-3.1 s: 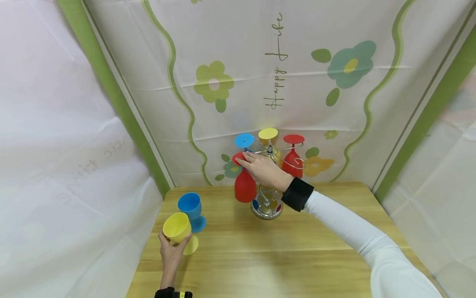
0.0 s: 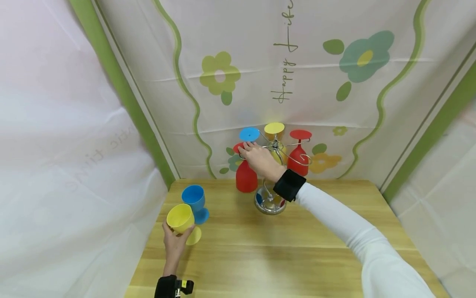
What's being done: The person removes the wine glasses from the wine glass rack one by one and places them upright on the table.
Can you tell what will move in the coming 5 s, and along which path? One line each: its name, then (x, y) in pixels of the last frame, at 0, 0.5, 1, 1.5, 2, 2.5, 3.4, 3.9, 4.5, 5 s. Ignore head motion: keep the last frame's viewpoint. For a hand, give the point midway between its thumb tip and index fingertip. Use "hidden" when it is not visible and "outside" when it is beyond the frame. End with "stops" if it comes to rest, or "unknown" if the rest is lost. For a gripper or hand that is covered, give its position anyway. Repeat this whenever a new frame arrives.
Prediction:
red plastic wine glass: (246, 173) (249, 175) (254, 177) (254, 180) (252, 181) (252, 185) (253, 198) (251, 204) (259, 223) (259, 226)
right hand: (242, 153) (246, 154) (251, 157) (253, 160) (252, 163) (251, 167) (248, 182) (246, 191) (257, 199) (270, 199)

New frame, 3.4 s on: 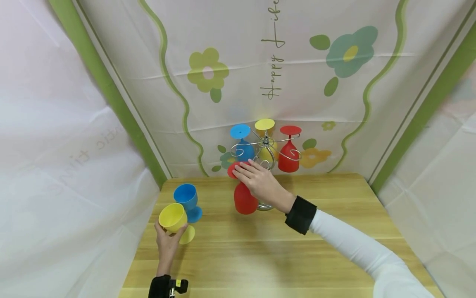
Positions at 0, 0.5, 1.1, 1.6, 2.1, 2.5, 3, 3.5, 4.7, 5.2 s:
red plastic wine glass: (244, 195) (243, 201) (251, 219) (251, 222) (248, 213) (248, 208) (252, 202) (252, 201) (244, 201) (238, 206)
left hand: (172, 222) (172, 222) (172, 222) (172, 222) (172, 221) (173, 221) (174, 221) (171, 221) (214, 204) (231, 208)
right hand: (239, 179) (237, 188) (249, 196) (262, 195) (269, 197) (270, 203) (268, 207) (269, 208) (257, 206) (250, 210)

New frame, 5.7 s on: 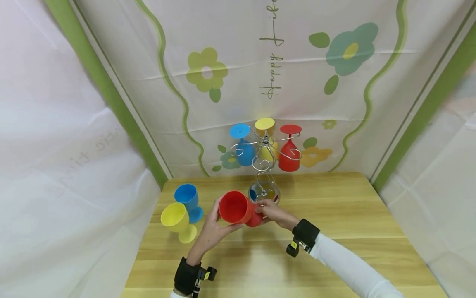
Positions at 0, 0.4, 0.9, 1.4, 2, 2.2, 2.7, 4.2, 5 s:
red plastic wine glass: (239, 209) (237, 208) (213, 206) (206, 212) stops
left hand: (235, 210) (233, 210) (210, 207) (203, 212) stops
right hand: (252, 211) (253, 210) (257, 210) (259, 210) (262, 209) (267, 207) (311, 188) (307, 124) (268, 129)

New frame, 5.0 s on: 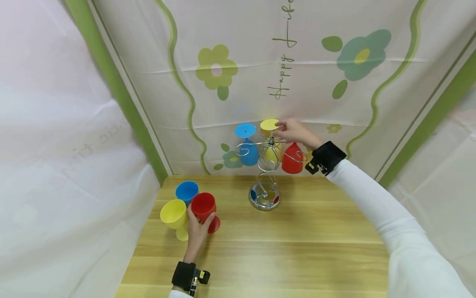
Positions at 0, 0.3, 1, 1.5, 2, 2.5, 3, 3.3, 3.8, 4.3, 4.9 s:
blue plastic wine glass: (248, 149) (248, 149) (248, 149) (248, 149) (247, 152) (247, 157) (246, 161) (251, 170) (258, 173) stops
yellow plastic wine glass: (271, 147) (271, 147) (271, 147) (271, 147) (270, 148) (267, 147) (262, 148) (254, 143) (255, 155) (281, 148) (281, 148)
red plastic wine glass: (293, 156) (293, 156) (293, 156) (293, 156) (290, 154) (289, 152) (284, 151) (275, 146) stops
chrome wire wine glass rack: (267, 172) (267, 172) (267, 173) (267, 172) (268, 173) (271, 174) (272, 175) (275, 173) stops
right hand: (275, 130) (270, 135) (270, 139) (270, 139) (277, 135) (279, 139) (276, 135) (278, 134) (279, 134) (278, 132) (321, 138)

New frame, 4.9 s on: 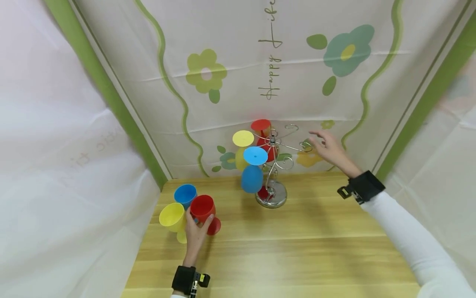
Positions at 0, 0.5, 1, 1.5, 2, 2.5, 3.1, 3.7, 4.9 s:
blue plastic wine glass: (253, 173) (253, 173) (253, 173) (253, 173) (254, 176) (253, 179) (255, 174) (262, 171) (259, 208)
left hand: (200, 211) (197, 210) (211, 167) (261, 159) (261, 162) (255, 161) (250, 152) (262, 151) (231, 200)
right hand: (312, 135) (338, 168) (343, 191) (348, 202) (347, 204) (346, 204) (344, 207) (344, 211) (326, 212)

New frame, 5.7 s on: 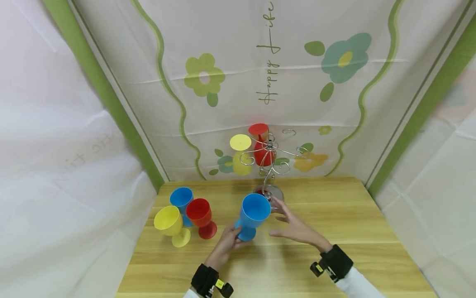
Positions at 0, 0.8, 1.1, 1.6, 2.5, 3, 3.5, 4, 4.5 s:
blue plastic wine glass: (253, 214) (258, 219) (261, 217) (299, 196) (336, 193) stops
left hand: (242, 227) (246, 231) (245, 230) (238, 223) (233, 227) (232, 205) (226, 144) (241, 148) (243, 146)
right hand: (272, 216) (258, 220) (262, 217) (302, 196) (341, 192) (343, 192) (349, 199) stops

